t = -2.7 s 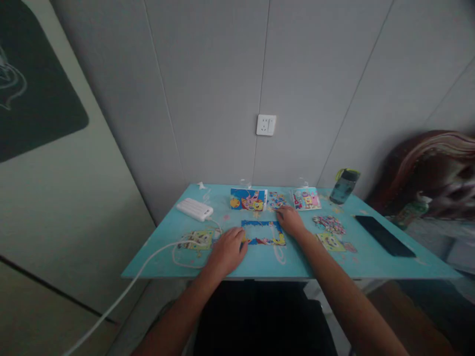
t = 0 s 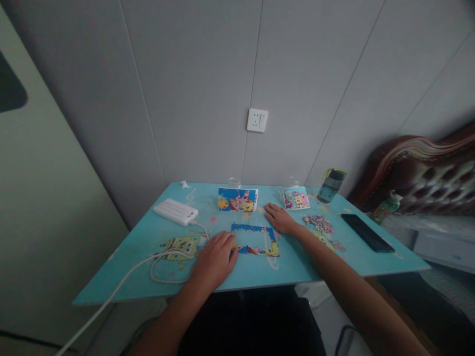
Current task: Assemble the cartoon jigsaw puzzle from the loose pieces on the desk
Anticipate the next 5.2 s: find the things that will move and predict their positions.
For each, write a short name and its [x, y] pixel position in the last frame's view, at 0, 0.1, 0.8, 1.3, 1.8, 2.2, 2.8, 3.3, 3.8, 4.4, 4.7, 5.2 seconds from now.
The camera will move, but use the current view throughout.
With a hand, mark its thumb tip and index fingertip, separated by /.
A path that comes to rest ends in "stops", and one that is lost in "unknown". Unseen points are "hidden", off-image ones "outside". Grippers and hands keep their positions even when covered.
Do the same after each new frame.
bunch of loose bluish puzzle pieces: hidden hidden [271, 216] [277, 217] [282, 223] stops
small pink puzzle piece: hidden hidden hidden hidden hidden hidden hidden [283, 236] [287, 227] [250, 216] [251, 222] [253, 224]
right hand: [266, 215]/[264, 207] [266, 214]/[264, 207] [275, 218]/[268, 211] [277, 237]/[273, 228] [293, 230]/[290, 228] [285, 237]/[285, 237] [282, 238]/[282, 235] [283, 237]/[286, 237] [287, 232]/[289, 234] [255, 220]/[250, 215] [255, 227]/[252, 222] [258, 226]/[253, 224]

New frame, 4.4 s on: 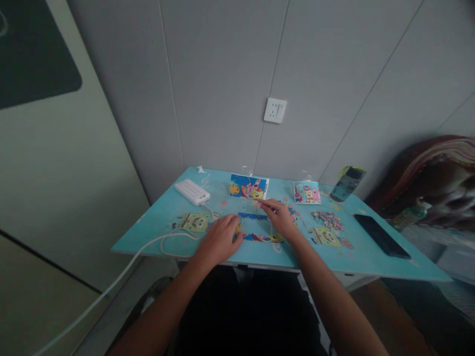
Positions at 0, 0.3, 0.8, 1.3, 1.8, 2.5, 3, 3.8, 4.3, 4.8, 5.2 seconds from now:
small pink puzzle piece: [258, 202] [258, 207] [261, 209] [259, 222] [262, 227] [262, 231] [262, 233] [262, 234] [263, 235] [263, 235] hidden
left hand: [241, 232]/[243, 218] [242, 232]/[242, 219] [241, 233]/[244, 221] [241, 233]/[244, 224] [241, 234]/[245, 225] [241, 233]/[244, 226] [241, 233]/[243, 226] [245, 235]/[247, 228] [263, 253]/[264, 241] stops
right hand: [263, 206]/[258, 201] [262, 212]/[259, 207] [265, 212]/[260, 209] [263, 220]/[259, 218] [264, 227]/[262, 226] [264, 230]/[261, 229] [264, 230]/[262, 231] [263, 233]/[261, 229] [262, 235]/[263, 231] [262, 232]/[263, 232] [280, 211]/[278, 211]

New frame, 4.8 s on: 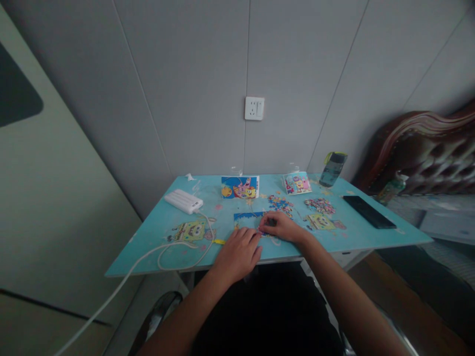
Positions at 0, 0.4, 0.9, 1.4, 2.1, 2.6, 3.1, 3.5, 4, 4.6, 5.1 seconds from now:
small pink and blue puzzle piece: hidden hidden hidden hidden [271, 199] [275, 193] [270, 201] [264, 213] [264, 220] stops
right hand: [260, 229]/[261, 229] [274, 206]/[272, 206] [275, 198]/[276, 195] [270, 196]/[272, 193] [270, 194]/[271, 192] [277, 198]/[274, 191] [275, 206]/[272, 200] [267, 216]/[265, 212] [265, 221]/[266, 219] stops

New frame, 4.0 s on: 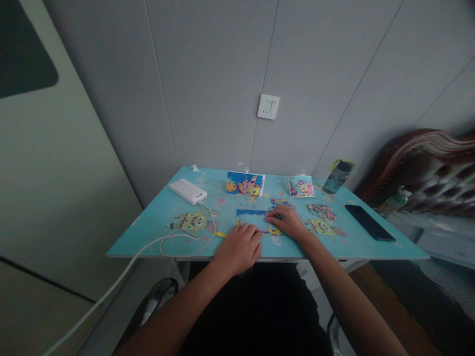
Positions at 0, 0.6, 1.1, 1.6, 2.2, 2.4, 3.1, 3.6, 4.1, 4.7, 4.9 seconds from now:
right hand: [267, 219]/[268, 218] [269, 220]/[268, 220] [268, 219]/[267, 220] [268, 219]/[267, 218] [267, 220]/[267, 219] [268, 219]/[266, 217] [268, 217]/[266, 215] [268, 217]/[266, 217] [276, 213]/[270, 210] [276, 218]/[265, 215] [278, 216]/[266, 212]

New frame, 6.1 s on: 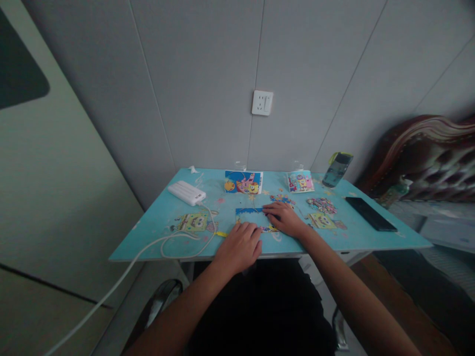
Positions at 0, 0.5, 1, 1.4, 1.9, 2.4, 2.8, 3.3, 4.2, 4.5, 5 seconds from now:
small multicolored puzzle piece: hidden hidden hidden [280, 204] [280, 204] [279, 199] [278, 200] [271, 207] [272, 205] [272, 207] [299, 194]
right hand: [269, 217]/[261, 213] [289, 203]/[281, 198] [291, 204]/[287, 200] [280, 206]/[281, 205] [280, 206]/[282, 205] [282, 202]/[281, 204] [282, 201]/[279, 200] [276, 208]/[272, 206] [276, 207]/[271, 204] [276, 207]/[271, 205] [302, 196]/[298, 192]

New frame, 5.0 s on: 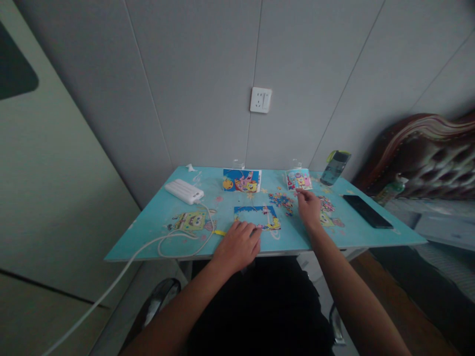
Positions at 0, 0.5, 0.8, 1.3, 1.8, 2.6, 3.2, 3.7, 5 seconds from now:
right hand: [301, 194]/[297, 190] [296, 199]/[295, 197] [294, 200]/[294, 198] [294, 199]/[293, 198] [294, 198]/[294, 197] [303, 194]/[302, 191] [290, 200]/[289, 199] [292, 200]/[290, 197] [287, 201]/[287, 201]

